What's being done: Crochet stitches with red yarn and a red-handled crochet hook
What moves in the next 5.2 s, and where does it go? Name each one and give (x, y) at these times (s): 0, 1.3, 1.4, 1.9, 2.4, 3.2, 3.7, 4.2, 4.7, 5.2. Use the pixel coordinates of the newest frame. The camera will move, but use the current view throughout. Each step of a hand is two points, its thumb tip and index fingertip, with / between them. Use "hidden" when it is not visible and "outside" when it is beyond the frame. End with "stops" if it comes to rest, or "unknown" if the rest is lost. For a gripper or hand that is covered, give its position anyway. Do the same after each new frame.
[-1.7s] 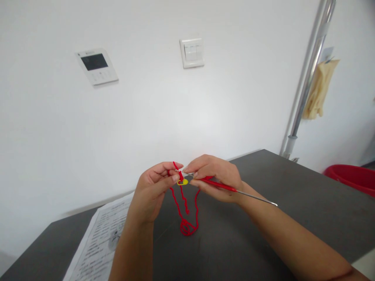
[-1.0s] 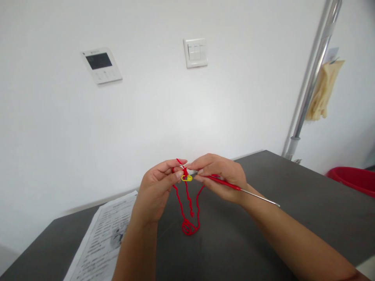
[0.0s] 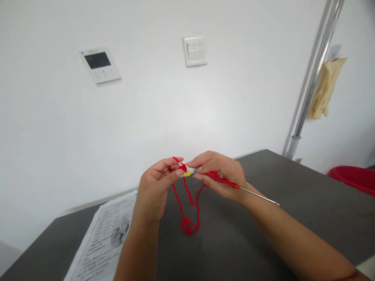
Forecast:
red-handled crochet hook: (224, 182) (230, 175) (229, 176) (224, 177) (218, 183) (212, 168) (215, 176) (217, 179) (214, 174) (208, 189)
red yarn crochet piece with yellow stitch marker: (184, 169) (185, 172) (184, 172) (189, 173) (191, 167) (179, 165) (182, 170) (185, 171) (182, 168) (187, 169)
left hand: (186, 169)/(182, 160) (183, 170)/(182, 163) (181, 169)/(181, 163) (187, 173)/(193, 169) (191, 165)/(184, 156) (177, 164)/(177, 159) (185, 169)/(180, 162) (187, 169)/(183, 160) (185, 169)/(181, 157) (190, 167)/(187, 157)
right hand: (194, 177)/(197, 179) (199, 176)/(204, 179) (197, 175)/(202, 179) (192, 175)/(197, 181) (193, 177)/(193, 177) (188, 167)/(192, 169) (190, 175)/(190, 177) (189, 176)/(191, 176) (188, 172)/(191, 174) (184, 180)/(185, 180)

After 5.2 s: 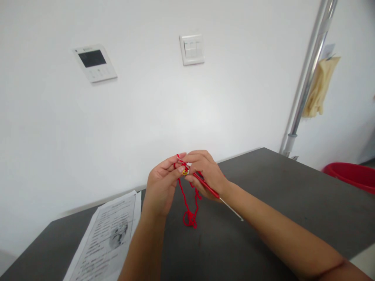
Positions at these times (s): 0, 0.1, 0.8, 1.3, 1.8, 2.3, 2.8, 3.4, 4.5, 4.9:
red-handled crochet hook: (207, 187) (211, 182) (216, 163) (218, 194) (219, 174) (226, 180) (221, 183) (215, 171) (216, 169) (224, 173)
red yarn crochet piece with yellow stitch marker: (186, 168) (183, 171) (174, 173) (174, 172) (173, 176) (175, 178) (179, 173) (171, 174) (170, 178) (174, 184)
left hand: (189, 167)/(186, 156) (186, 169)/(184, 158) (178, 172)/(176, 162) (177, 172)/(175, 160) (177, 175)/(175, 166) (179, 176)/(176, 167) (183, 170)/(178, 157) (175, 172)/(170, 162) (176, 175)/(173, 169) (177, 181)/(176, 174)
right hand: (183, 179)/(184, 179) (185, 174)/(187, 176) (190, 166)/(193, 167) (190, 184)/(185, 187) (189, 179)/(190, 179) (193, 182)/(192, 188) (190, 183)/(190, 185) (187, 174)/(189, 174) (189, 174)/(194, 173) (195, 185)/(199, 181)

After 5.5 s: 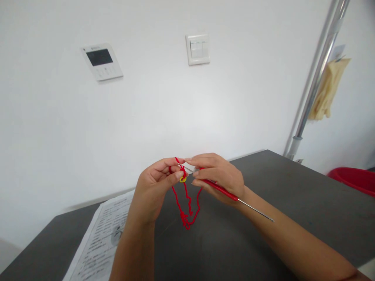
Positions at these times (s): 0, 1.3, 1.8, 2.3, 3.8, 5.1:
red-handled crochet hook: (223, 191) (231, 177) (228, 183) (221, 193) (222, 160) (220, 189)
red yarn crochet piece with yellow stitch marker: (184, 174) (185, 179) (184, 176) (185, 175) (187, 167) (180, 175)
right hand: (193, 186)/(192, 181) (201, 185)/(202, 186) (198, 184)/(196, 187) (191, 186)/(186, 186) (194, 164)/(198, 167) (194, 187)/(189, 187)

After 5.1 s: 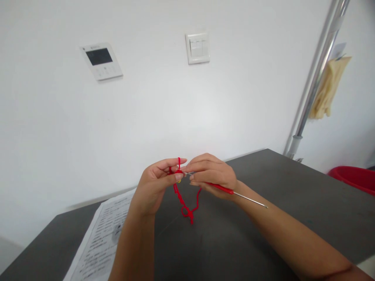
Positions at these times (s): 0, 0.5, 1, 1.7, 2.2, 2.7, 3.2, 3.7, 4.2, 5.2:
red-handled crochet hook: (220, 187) (219, 182) (207, 193) (223, 173) (228, 177) (226, 184) (226, 182) (225, 170) (224, 166) (226, 179)
red yarn crochet piece with yellow stitch marker: (180, 173) (184, 171) (190, 163) (175, 173) (175, 177) (181, 174) (183, 168) (181, 170) (181, 170) (184, 172)
left hand: (188, 174)/(185, 160) (192, 172)/(187, 154) (195, 165)/(191, 153) (177, 172)/(179, 158) (177, 176)/(179, 166) (186, 173)/(185, 163) (185, 168)/(182, 161) (183, 170)/(179, 163) (184, 171)/(180, 162) (179, 170)/(187, 168)
right hand: (194, 185)/(189, 185) (192, 180)/(188, 181) (184, 178)/(184, 179) (191, 173)/(190, 172) (197, 183)/(195, 184) (193, 180)/(192, 182) (194, 176)/(193, 179) (196, 173)/(195, 174) (198, 167)/(198, 167) (194, 177)/(192, 182)

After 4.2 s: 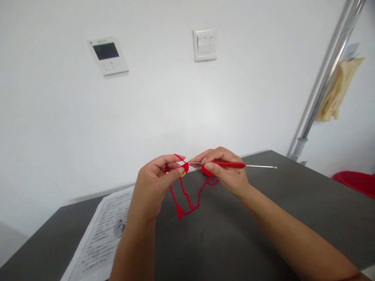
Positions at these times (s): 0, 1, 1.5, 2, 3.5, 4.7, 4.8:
red-handled crochet hook: (230, 165) (231, 178) (223, 180) (221, 176) (221, 165) (217, 177) (216, 179)
red yarn crochet piece with yellow stitch marker: (185, 168) (188, 169) (191, 162) (188, 161) (184, 170) (187, 163) (189, 161)
left hand: (188, 168)/(185, 160) (184, 168)/(192, 166) (190, 161)/(184, 152) (187, 161)/(182, 151) (187, 169)/(186, 161) (189, 161)/(182, 146) (191, 161)/(182, 146)
right hand: (203, 165)/(203, 165) (199, 175)/(197, 180) (197, 175)/(196, 173) (198, 173)/(194, 172) (196, 167)/(194, 168) (195, 169)/(190, 170) (194, 167)/(190, 168)

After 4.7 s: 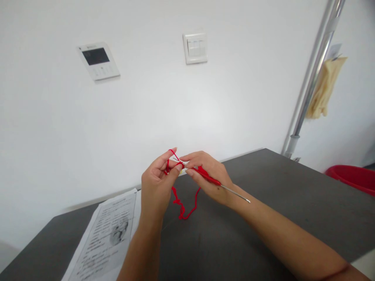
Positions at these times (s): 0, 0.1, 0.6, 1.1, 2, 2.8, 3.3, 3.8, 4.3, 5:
red-handled crochet hook: (210, 179) (209, 180) (210, 179) (217, 172) (223, 185) (220, 181) (216, 190) (220, 188) (225, 177) (219, 174)
red yarn crochet piece with yellow stitch marker: (181, 165) (183, 164) (177, 171) (167, 170) (168, 176) (170, 171) (163, 173) (164, 176) (168, 178) (167, 176)
left hand: (183, 163)/(176, 149) (185, 163)/(176, 149) (180, 170)/(183, 156) (167, 167)/(173, 154) (168, 174)/(174, 164) (173, 169)/(172, 152) (162, 170)/(168, 158) (164, 172)/(170, 161) (168, 174)/(174, 166) (165, 174)/(170, 160)
right hand: (188, 171)/(184, 172) (187, 169)/(183, 171) (186, 176)/(182, 176) (189, 170)/(188, 170) (194, 188)/(189, 188) (190, 176)/(188, 176) (187, 189)/(180, 189) (189, 187)/(185, 187) (196, 183)/(192, 182) (192, 172)/(193, 173)

